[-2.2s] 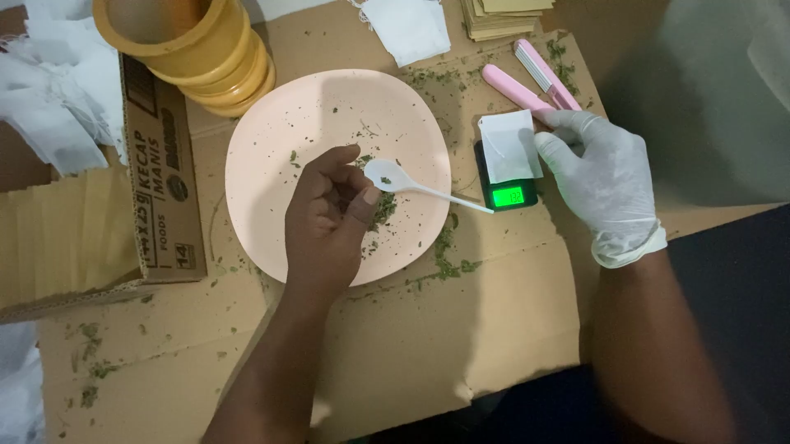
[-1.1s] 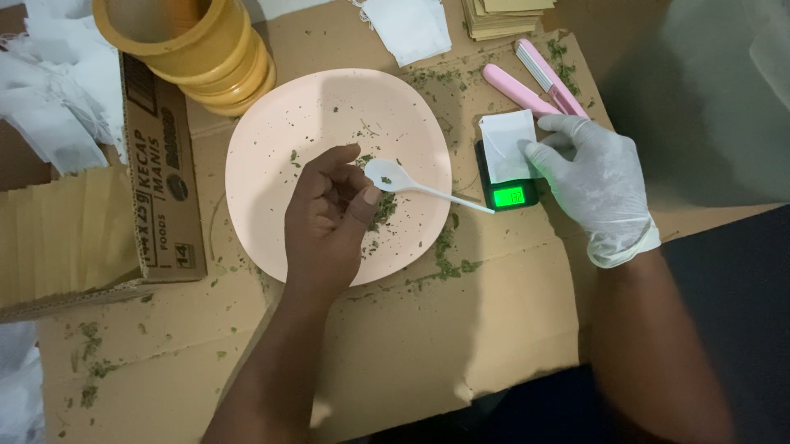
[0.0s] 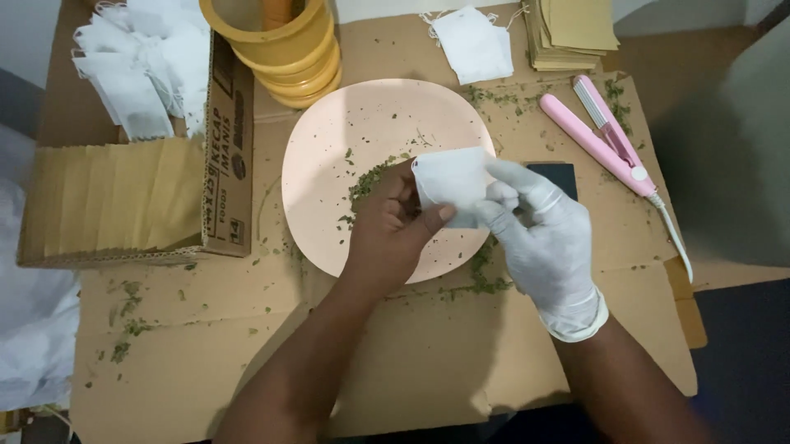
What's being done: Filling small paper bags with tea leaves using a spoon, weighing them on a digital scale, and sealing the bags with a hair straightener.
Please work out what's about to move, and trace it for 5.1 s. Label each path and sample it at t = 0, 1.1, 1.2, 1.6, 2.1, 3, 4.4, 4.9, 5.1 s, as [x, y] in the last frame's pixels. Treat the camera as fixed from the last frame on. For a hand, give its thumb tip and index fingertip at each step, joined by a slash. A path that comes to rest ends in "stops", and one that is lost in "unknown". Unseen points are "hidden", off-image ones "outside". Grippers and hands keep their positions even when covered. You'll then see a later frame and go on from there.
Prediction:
white paper tea bag: [452, 183] [405, 169] [416, 174] [437, 190] [444, 203] [455, 198] stops
white plastic spoon: hidden [489, 166] [506, 156] [499, 175] [483, 197] [497, 200] stops
left hand: [446, 216]/[434, 166] [387, 163]/[382, 183] [398, 183]/[392, 183] [416, 199]/[416, 193] [427, 205]/[429, 186] [423, 214]/[421, 168] [422, 210]/[424, 177] stops
right hand: [483, 212]/[490, 173] [508, 185]/[503, 172] [534, 179]/[536, 155] [530, 189]/[521, 172] [515, 207]/[503, 189] [516, 207]/[510, 191] [509, 214]/[505, 198] [526, 215]/[518, 194] [508, 216]/[502, 199]

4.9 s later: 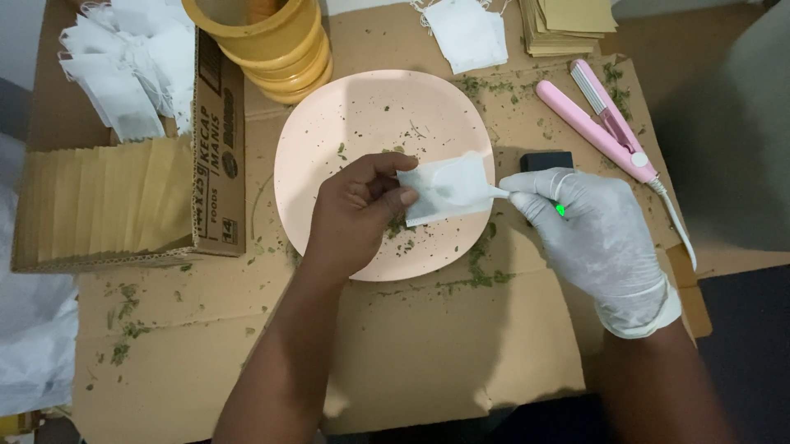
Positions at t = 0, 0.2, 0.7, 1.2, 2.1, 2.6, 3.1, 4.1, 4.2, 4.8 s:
white paper tea bag: [446, 189] [447, 194] [447, 194] [436, 184] [403, 137] [405, 141] [395, 143] stops
white plastic spoon: [492, 192] [494, 191] [497, 189] [501, 186] [480, 183] [468, 190] [480, 193] stops
left hand: [410, 200]/[411, 167] [413, 204]/[415, 169] [415, 202]/[418, 168] [403, 193]/[404, 160] [387, 170]/[374, 120] [392, 177]/[389, 141] stops
right hand: [521, 204]/[513, 183] [502, 207]/[496, 189] [505, 206]/[498, 189] [529, 196]/[517, 177] [511, 191]/[501, 175] [495, 191]/[497, 172] [590, 185]/[570, 166] [581, 194]/[557, 175] stops

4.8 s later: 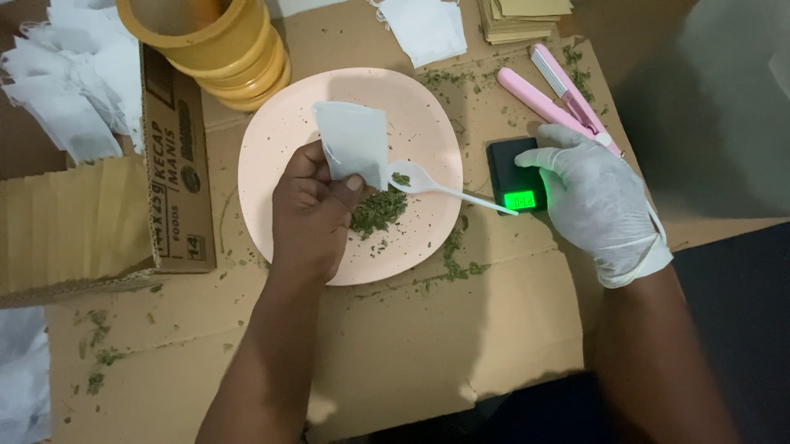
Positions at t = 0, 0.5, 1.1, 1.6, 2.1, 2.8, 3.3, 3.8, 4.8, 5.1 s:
white paper tea bag: [353, 143] [351, 142] [352, 144] [353, 145] [354, 145] [415, 171] [426, 174] [463, 148] [521, 145] [517, 149]
left hand: [354, 184]/[342, 145] [352, 184]/[341, 143] [355, 185]/[342, 144] [356, 185]/[342, 145] [360, 185]/[344, 145] [411, 216]/[400, 176] [417, 217]/[409, 184] [416, 211]/[412, 182] [400, 203]/[396, 175] [400, 203]/[398, 175]
right hand: [548, 176]/[525, 163] [553, 194]/[540, 139] [552, 194]/[538, 142] [555, 181]/[548, 137] [550, 173]/[544, 133] [443, 214]/[442, 174] [454, 204]/[451, 178] [484, 175]/[484, 157] [550, 161]/[543, 145] [548, 165]/[551, 140]

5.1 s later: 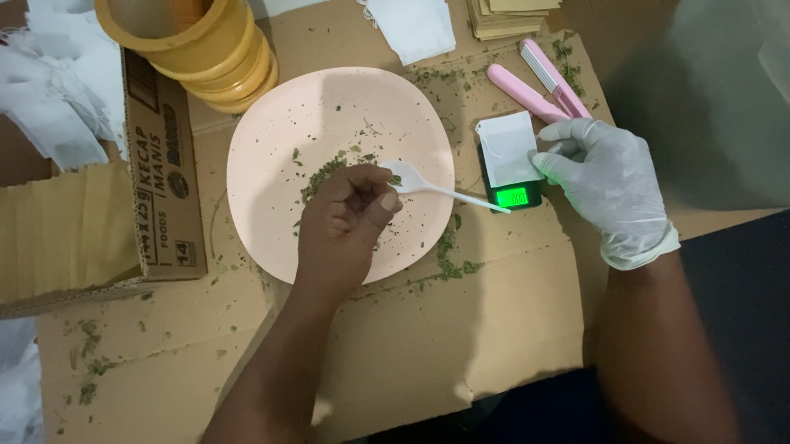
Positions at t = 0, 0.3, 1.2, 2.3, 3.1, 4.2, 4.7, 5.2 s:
white paper tea bag: [509, 148] [510, 148] [510, 148] [510, 148] [510, 148] [441, 159] [332, 168] [328, 168]
left hand: [391, 204]/[388, 177] [391, 202]/[386, 176] [388, 202]/[386, 175] [391, 201]/[388, 176] [383, 199]/[379, 173] [380, 203]/[366, 155] [328, 174]/[312, 142] [321, 173]/[310, 151]
right hand: [540, 163]/[542, 138] [561, 148]/[564, 126] [568, 136]/[567, 122] [565, 137]/[568, 119] [543, 150]/[546, 125] [470, 177]/[472, 155] [422, 179]/[429, 155] [427, 184]/[430, 179]

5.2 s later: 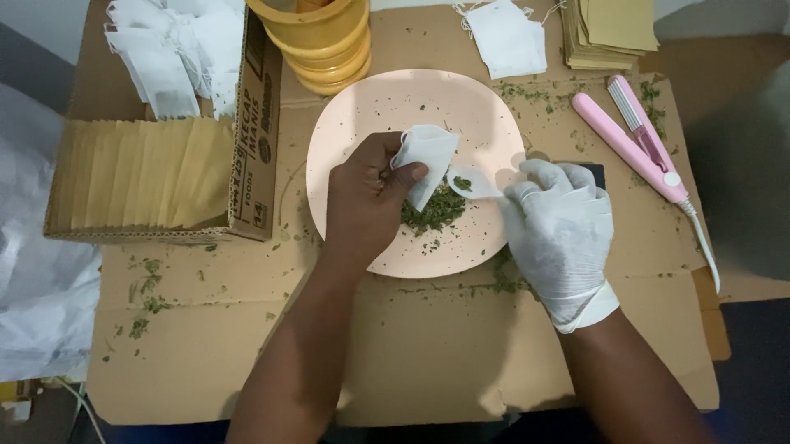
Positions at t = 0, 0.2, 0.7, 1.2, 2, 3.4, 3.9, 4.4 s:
white paper tea bag: [426, 162] [423, 161] [426, 162] [426, 163] [419, 155] [401, 141] [415, 147] [443, 175]
white plastic spoon: [496, 192] [501, 187] [496, 194] [497, 197] [507, 185] [478, 177] [510, 161] [525, 138]
left hand: [420, 164]/[412, 143] [411, 159]/[405, 142] [415, 161]/[410, 141] [419, 164]/[407, 140] [408, 153]/[400, 132] [387, 139]/[381, 118] [402, 157]/[393, 128] [424, 182]/[429, 157]
right hand: [504, 195]/[510, 190] [512, 196]/[515, 193] [505, 191]/[522, 187] [494, 214]/[510, 205] [510, 177]/[525, 183] [491, 184]/[485, 177] [527, 166]/[527, 157] [554, 141]/[550, 125]

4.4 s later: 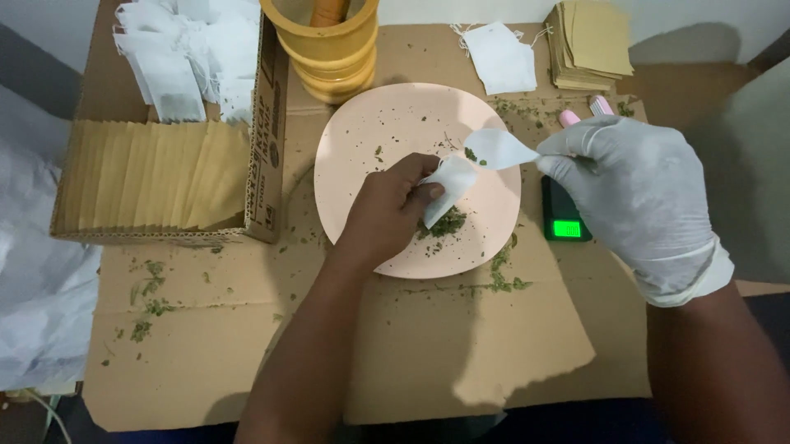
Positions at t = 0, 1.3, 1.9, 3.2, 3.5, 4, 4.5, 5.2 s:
white paper tea bag: [449, 186] [450, 175] [460, 168] [470, 170] [464, 169] [461, 168] [463, 170] [508, 204]
white plastic spoon: [528, 155] [540, 148] hidden [503, 200] stops
left hand: [432, 192]/[437, 169] [432, 184]/[435, 159] [445, 178]/[450, 155] [453, 207]/[451, 170] [451, 204]/[443, 168] [450, 203]/[442, 171] [452, 206]/[445, 173] [490, 238]/[484, 195]
right hand: [555, 159]/[553, 145] [561, 156]/[569, 144] [467, 182]/[480, 154] [613, 228]/[591, 210] [600, 225]/[586, 209] [601, 226]/[584, 209] [603, 227]/[584, 211] [538, 247]/[546, 213]

